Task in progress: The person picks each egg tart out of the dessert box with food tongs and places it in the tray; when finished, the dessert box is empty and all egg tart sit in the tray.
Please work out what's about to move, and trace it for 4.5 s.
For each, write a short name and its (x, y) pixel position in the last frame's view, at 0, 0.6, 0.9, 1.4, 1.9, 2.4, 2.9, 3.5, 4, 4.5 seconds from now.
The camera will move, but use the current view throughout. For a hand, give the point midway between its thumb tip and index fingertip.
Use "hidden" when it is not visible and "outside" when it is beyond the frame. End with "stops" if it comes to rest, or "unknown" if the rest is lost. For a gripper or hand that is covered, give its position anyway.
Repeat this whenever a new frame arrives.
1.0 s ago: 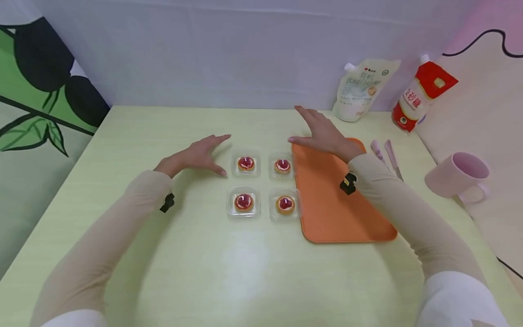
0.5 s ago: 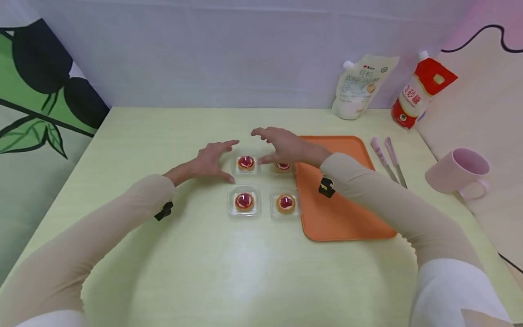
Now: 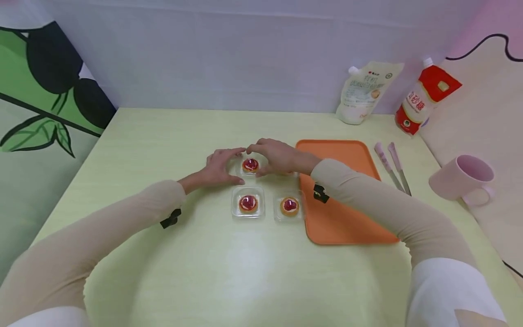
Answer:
clear plastic dome lid: (250, 164) (249, 164) (249, 164) (249, 164) (249, 162) (250, 162) (250, 159) (258, 145) (262, 143) (254, 129)
left hand: (237, 165) (238, 163) (239, 163) (239, 163) (239, 163) (239, 163) (239, 163) (239, 162) (239, 162) (235, 136)
right hand: (244, 165) (241, 165) (241, 165) (241, 164) (240, 164) (239, 164) (239, 161) (250, 147) (255, 142) (252, 126)

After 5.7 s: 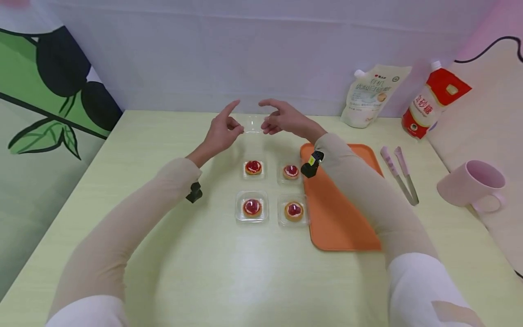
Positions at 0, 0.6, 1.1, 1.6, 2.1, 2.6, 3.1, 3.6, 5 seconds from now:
clear plastic dome lid: (253, 124) (244, 123) (240, 131) stops
left hand: (235, 114) (226, 120) (225, 129) (224, 129) (214, 126) (216, 151) (225, 180) (234, 204) (241, 205)
right hand: (254, 112) (243, 117) (242, 129) (242, 129) (248, 127) (246, 146) (246, 191) (241, 203) (240, 211)

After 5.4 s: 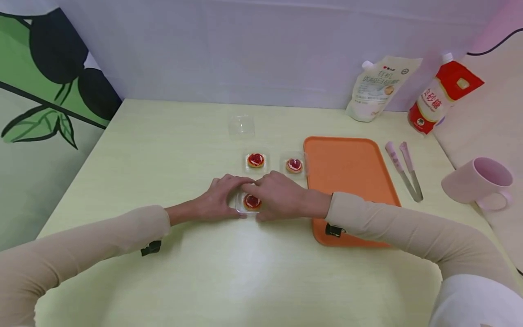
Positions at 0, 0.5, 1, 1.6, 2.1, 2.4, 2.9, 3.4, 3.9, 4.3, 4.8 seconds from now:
clear plastic dome lid: (252, 200) (253, 196) (259, 189) (262, 183) (262, 167) (261, 149) (258, 138) (250, 136) (246, 132) (230, 126) (217, 121)
left hand: (243, 199) (241, 200) (242, 195) (242, 195) (241, 195) (242, 195) (235, 177) (227, 129) (226, 125) (211, 119) (200, 120)
right hand: (246, 204) (240, 199) (248, 191) (251, 187) (259, 171) (257, 145) (254, 125) (246, 123) (238, 117) (230, 114) (218, 114)

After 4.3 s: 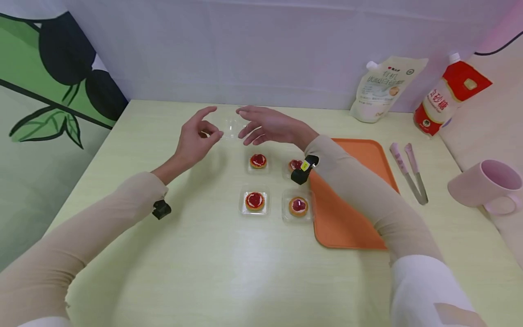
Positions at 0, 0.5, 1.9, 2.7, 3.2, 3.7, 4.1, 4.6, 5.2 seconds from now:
clear plastic dome lid: (232, 126) (219, 121) (216, 144) (218, 148) stops
left hand: (214, 120) (203, 121) (202, 144) (198, 134) (214, 125) (267, 144) (284, 160) (285, 164) (286, 166)
right hand: (232, 114) (221, 114) (217, 141) (235, 130) (276, 128) (292, 151) (295, 162) (293, 165) (291, 165)

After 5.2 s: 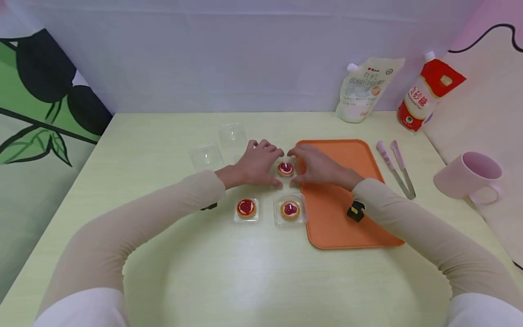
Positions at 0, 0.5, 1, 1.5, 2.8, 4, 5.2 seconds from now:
clear plastic dome lid: (285, 168) (285, 168) (285, 167) (288, 165) (303, 157) (278, 132) (272, 131)
left hand: (276, 170) (276, 168) (276, 166) (275, 167) (279, 165) (262, 120) (256, 128)
right hand: (281, 169) (281, 170) (282, 168) (281, 168) (293, 160) (279, 120) (274, 124)

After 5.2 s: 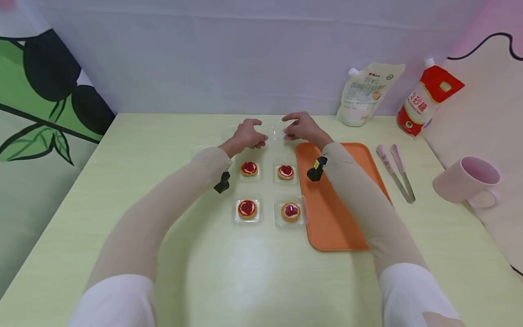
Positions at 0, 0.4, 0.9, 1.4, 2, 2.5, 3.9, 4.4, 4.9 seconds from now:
left hand: (258, 130) (260, 133) (260, 133) (258, 126) (269, 163) (280, 201) (279, 213) (276, 210) (276, 209)
right hand: (275, 126) (276, 130) (276, 132) (284, 128) (286, 148) (289, 181) (288, 213) stops

